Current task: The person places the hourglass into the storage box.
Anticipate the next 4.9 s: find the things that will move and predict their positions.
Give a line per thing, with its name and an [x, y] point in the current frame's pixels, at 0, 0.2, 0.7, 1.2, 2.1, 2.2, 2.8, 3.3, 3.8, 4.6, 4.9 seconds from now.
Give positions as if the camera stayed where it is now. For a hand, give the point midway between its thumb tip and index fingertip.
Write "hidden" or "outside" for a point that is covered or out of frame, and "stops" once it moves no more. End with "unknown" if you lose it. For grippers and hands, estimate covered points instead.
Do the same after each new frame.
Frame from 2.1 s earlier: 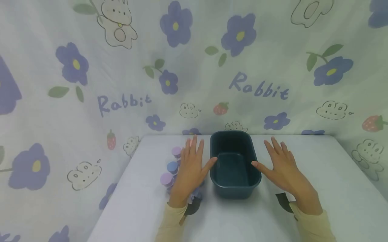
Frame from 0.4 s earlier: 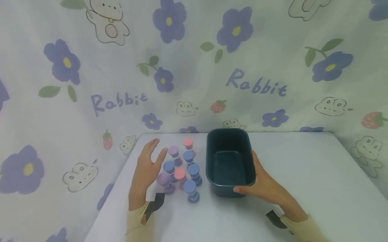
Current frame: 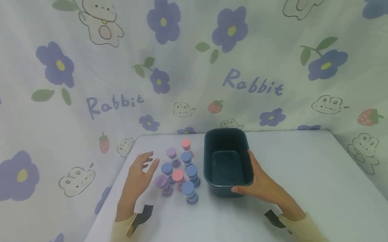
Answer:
purple hourglass: [164, 186] [164, 186] [164, 186] [164, 186] [158, 182] [157, 180] [165, 164] [175, 153] [188, 142] [205, 138] [208, 135]
left hand: [148, 157] [147, 165] [151, 179] [154, 183] [147, 178] [146, 176] [154, 161] [167, 148] [179, 137] [198, 131] [202, 127]

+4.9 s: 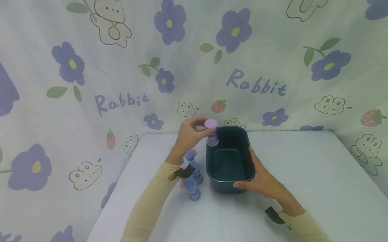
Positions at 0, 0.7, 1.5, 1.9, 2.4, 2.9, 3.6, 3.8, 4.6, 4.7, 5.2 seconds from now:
purple hourglass: [212, 132] [219, 133] [221, 140] [221, 143] [222, 144] [222, 146] stops
left hand: [206, 125] [214, 127] [216, 135] [215, 138] [217, 140] [219, 142] [217, 145] [216, 146] [214, 141] [214, 138] [197, 129]

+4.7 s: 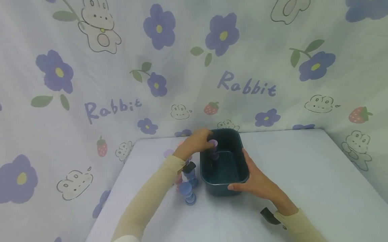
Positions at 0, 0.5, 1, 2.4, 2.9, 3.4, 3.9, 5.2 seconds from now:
purple hourglass: [169, 155] [169, 155] [169, 155] [169, 157] [169, 157] [166, 156] [161, 150] [177, 144]
left hand: [207, 140] [189, 132] [159, 144] [160, 155] [161, 155] [158, 153] [152, 147] [169, 140]

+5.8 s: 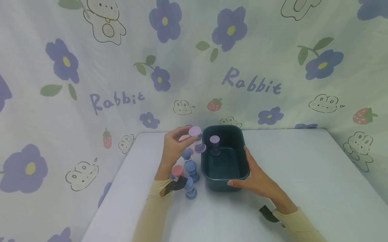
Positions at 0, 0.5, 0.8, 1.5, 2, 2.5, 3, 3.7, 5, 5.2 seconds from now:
purple hourglass: [198, 139] [205, 139] [208, 139] [215, 150] [215, 152] [215, 154] stops
left hand: [188, 133] [196, 132] [200, 132] [208, 143] [209, 146] [211, 151] [210, 153] [209, 153] [201, 141] [190, 137]

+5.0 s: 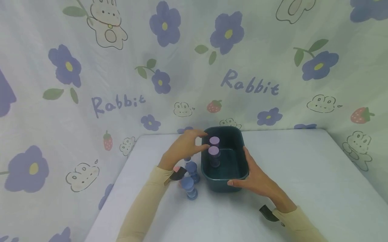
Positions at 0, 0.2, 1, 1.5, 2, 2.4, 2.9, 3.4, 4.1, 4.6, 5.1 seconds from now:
blue hourglass: [168, 167] [168, 167] [168, 167] [168, 167] [170, 170] [170, 169] [169, 169] [163, 161] [170, 150] [184, 149] [194, 149]
left hand: [201, 142] [190, 137] [154, 152] [155, 162] [159, 166] [160, 167] [158, 165] [151, 157] [157, 146] [171, 143] [182, 143]

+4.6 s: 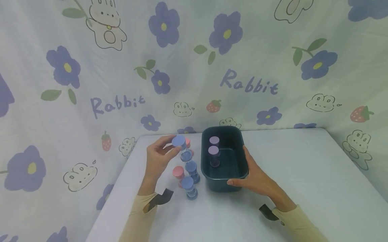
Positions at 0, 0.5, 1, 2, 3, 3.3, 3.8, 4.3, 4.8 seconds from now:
blue hourglass: [182, 149] [193, 148] [202, 149] [214, 159] [216, 166] stops
left hand: [171, 144] [182, 143] [192, 144] [208, 155] [210, 161] [210, 162] [210, 164] stops

